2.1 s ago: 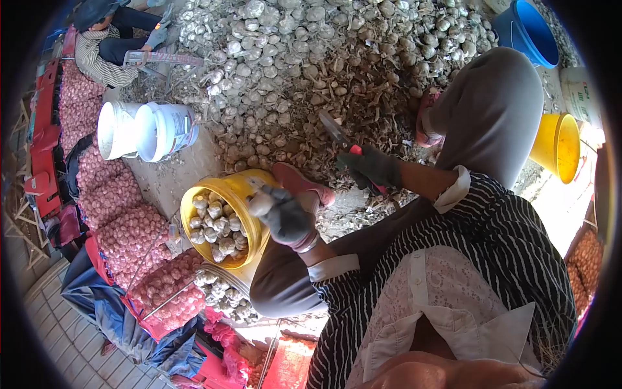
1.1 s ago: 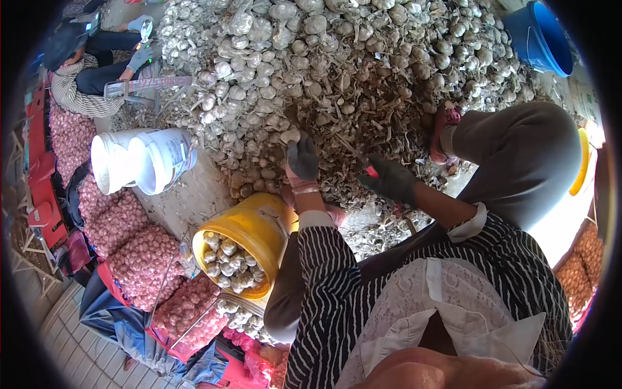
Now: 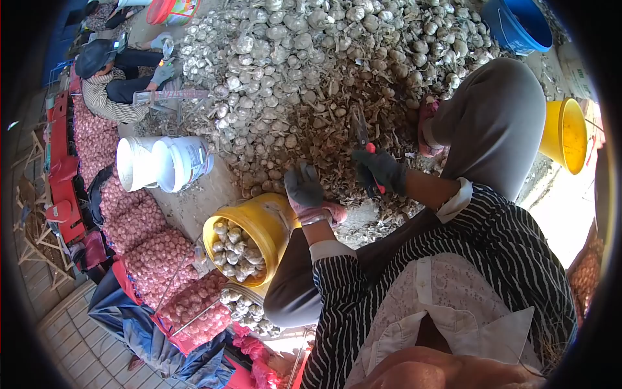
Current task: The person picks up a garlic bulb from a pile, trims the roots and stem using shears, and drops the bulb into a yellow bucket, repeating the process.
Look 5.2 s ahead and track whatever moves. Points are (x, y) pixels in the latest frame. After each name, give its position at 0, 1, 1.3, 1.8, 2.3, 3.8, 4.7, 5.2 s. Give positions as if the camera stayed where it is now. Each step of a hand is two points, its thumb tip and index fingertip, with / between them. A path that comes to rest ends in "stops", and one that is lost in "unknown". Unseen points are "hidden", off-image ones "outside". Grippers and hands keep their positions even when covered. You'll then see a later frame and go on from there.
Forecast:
red-handled shears: (367, 144) (351, 148) (358, 165) (372, 185) (369, 166) (360, 155) (363, 168) (374, 159)
garlic bulb: hidden (308, 143) (321, 168) (334, 189) (330, 188) hidden hidden hidden
garlic bulb: hidden hidden hidden hidden hidden hidden (328, 170) (350, 168)
left hand: (289, 173)/(288, 165) (323, 146)/(314, 137) (327, 172)/(315, 157) (343, 193)/(337, 181) (337, 188)/(334, 182) (296, 136)/(294, 151) (340, 174)/(317, 162) (355, 171)/(339, 162)
right hand: (352, 154)/(356, 164) (356, 159)/(355, 133) (368, 170)/(359, 140) (382, 189)/(372, 170) (382, 178)/(377, 167) (346, 166)/(352, 168) (377, 174)/(373, 155) (386, 164)/(383, 155)

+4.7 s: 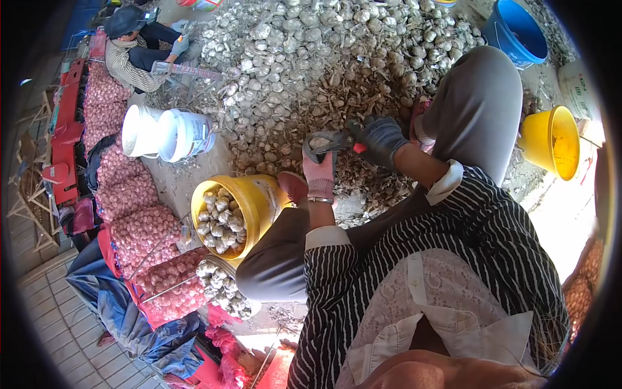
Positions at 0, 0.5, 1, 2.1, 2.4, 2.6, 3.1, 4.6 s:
red-handled shears: (352, 143) (364, 141) (347, 156) (361, 123) (357, 121) (349, 119) (338, 143) (353, 120)
garlic bulb: (319, 145) (341, 147) (310, 150) hidden hidden hidden hidden hidden
garlic bulb: hidden hidden hidden hidden hidden (314, 101) (310, 128) hidden
left hand: (330, 150)/(310, 137) (345, 150)/(331, 141) (302, 156)/(319, 144) (303, 74)/(291, 74) (304, 75)/(284, 79) (322, 106)/(304, 94) (318, 133)/(324, 128) (300, 87)/(287, 89)
right hand: (364, 150)/(362, 133) (375, 146)/(372, 139) (340, 167)/(345, 157) (346, 124)/(346, 131) (342, 126)/(345, 131) (342, 127)/(354, 119) (331, 153)/(337, 146) (341, 122)/(340, 133)

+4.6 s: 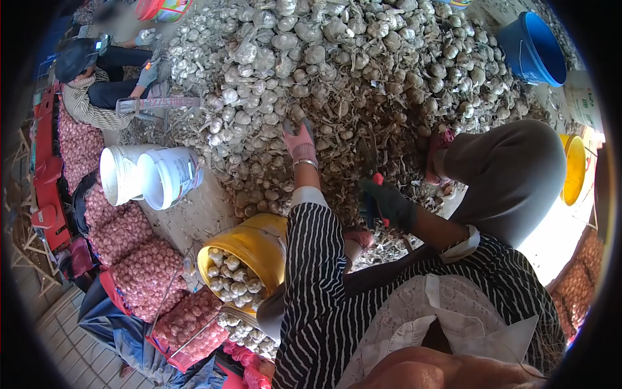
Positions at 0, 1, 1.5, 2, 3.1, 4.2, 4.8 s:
red-handled shears: (376, 175) (361, 207) (370, 228) (372, 215) (382, 187) (380, 185) (374, 180)
garlic bulb: (296, 115) (320, 204) (316, 226) (339, 210) hidden hidden hidden
left hand: (301, 121)/(283, 122) (321, 215)/(309, 199) (327, 237)/(293, 228) (347, 221)/(341, 210) (295, 216)/(298, 205) (313, 158)/(313, 155) (306, 125)/(293, 134)
right hand: (363, 181)/(362, 190) (371, 223)/(372, 193) (372, 241)/(372, 218) (380, 226)/(378, 210) (372, 179)/(369, 192) (367, 192)/(367, 198) (360, 187)/(361, 191)

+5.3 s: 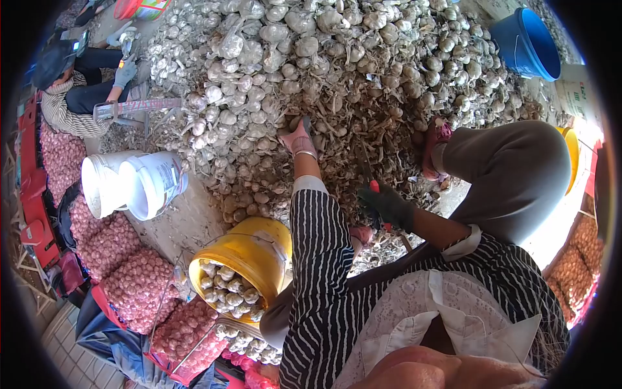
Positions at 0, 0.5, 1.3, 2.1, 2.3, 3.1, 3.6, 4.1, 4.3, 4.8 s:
red-handled shears: (372, 182) (363, 195) (387, 212) (382, 217) (390, 218) (398, 195) (394, 171) (378, 179) (369, 184) (370, 206)
garlic bulb: (294, 124) (325, 198) (366, 255) (347, 237) (354, 235) (296, 355) hidden hidden hidden hidden
garlic bulb: hidden hidden hidden hidden hidden hidden hidden hidden (294, 116) (331, 201)
left hand: (303, 120)/(285, 133) (321, 190)/(314, 175) (363, 241)/(350, 228) (359, 228)/(332, 214) (361, 228)/(343, 213) (291, 326)/(286, 309) (314, 136)/(298, 124) (302, 104)/(281, 86) (307, 119)/(287, 114) (343, 202)/(316, 188)
right hand: (358, 192)/(359, 193) (365, 208)/(367, 184) (374, 233)/(372, 230) (399, 222)/(384, 201) (401, 222)/(389, 205) (393, 218)/(394, 216) (377, 177)/(371, 187) (362, 188)/(361, 195) (359, 199)/(361, 192) (377, 221)/(380, 198)

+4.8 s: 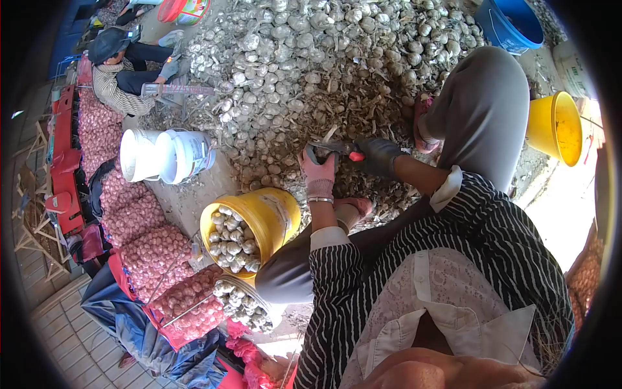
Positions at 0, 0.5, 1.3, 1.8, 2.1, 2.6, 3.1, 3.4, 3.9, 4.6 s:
red-handled shears: (350, 153) (351, 172) (348, 146) (352, 143) (344, 145) (346, 166) (352, 175) (359, 145) (358, 134) (346, 143)
garlic bulb: (321, 153) (304, 175) hidden hidden hidden hidden hidden hidden hidden hidden
garlic bulb: hidden hidden hidden (294, 104) (289, 125) (297, 167) (313, 179) (233, 222) hidden hidden
garlic bulb: hidden hidden hidden hidden hidden hidden hidden hidden (302, 99) (314, 127)
left hand: (331, 154)/(308, 142) (305, 184)/(306, 166) (271, 176)/(272, 167) (302, 101)/(287, 110) (291, 128)/(290, 124) (300, 178)/(291, 162) (321, 183)/(319, 177) (244, 231)/(241, 201) (308, 90)/(308, 94) (313, 128)/(312, 125)
right hand: (356, 165)/(360, 148) (356, 186)/(355, 162) (337, 159)/(342, 163) (339, 152)/(344, 154) (338, 153)/(345, 145) (348, 180)/(346, 159) (353, 190)/(357, 179) (345, 157)/(351, 170) (343, 138)/(344, 145) (344, 152)/(353, 138)

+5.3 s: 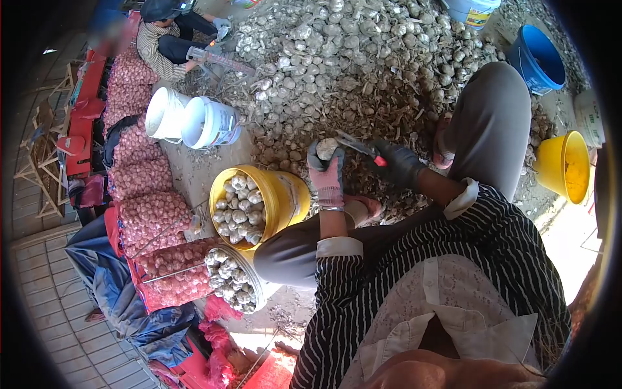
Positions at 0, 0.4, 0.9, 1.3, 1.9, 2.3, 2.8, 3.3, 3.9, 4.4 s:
red-handled shears: (374, 157) (374, 159) (378, 163) (382, 165) (384, 171) (393, 159) (393, 137) (385, 131) (379, 127) (374, 153)
garlic bulb: (327, 149) (340, 156) (345, 162) (350, 164) (354, 169) (359, 167) hidden hidden hidden hidden
garlic bulb: (348, 84) (348, 84) (348, 84) (348, 84) (348, 84) (348, 84) (348, 84) (352, 86) (349, 121) (345, 145)
left hand: (335, 152)/(321, 141) (349, 165)/(331, 151) (355, 170)/(339, 153) (361, 169)/(344, 155) (364, 176)/(350, 162) (364, 176)/(355, 157) (315, 152)/(316, 139) (358, 87)/(339, 77) (352, 119)/(345, 113) (353, 152)/(337, 142)
right hand: (373, 167)/(375, 147) (384, 171)/(380, 147) (390, 170)/(379, 149) (396, 174)/(381, 149) (397, 179)/(386, 158) (403, 169)/(405, 165) (382, 136)/(379, 147) (371, 132)/(372, 139) (382, 137)/(384, 115) (371, 167)/(372, 159)

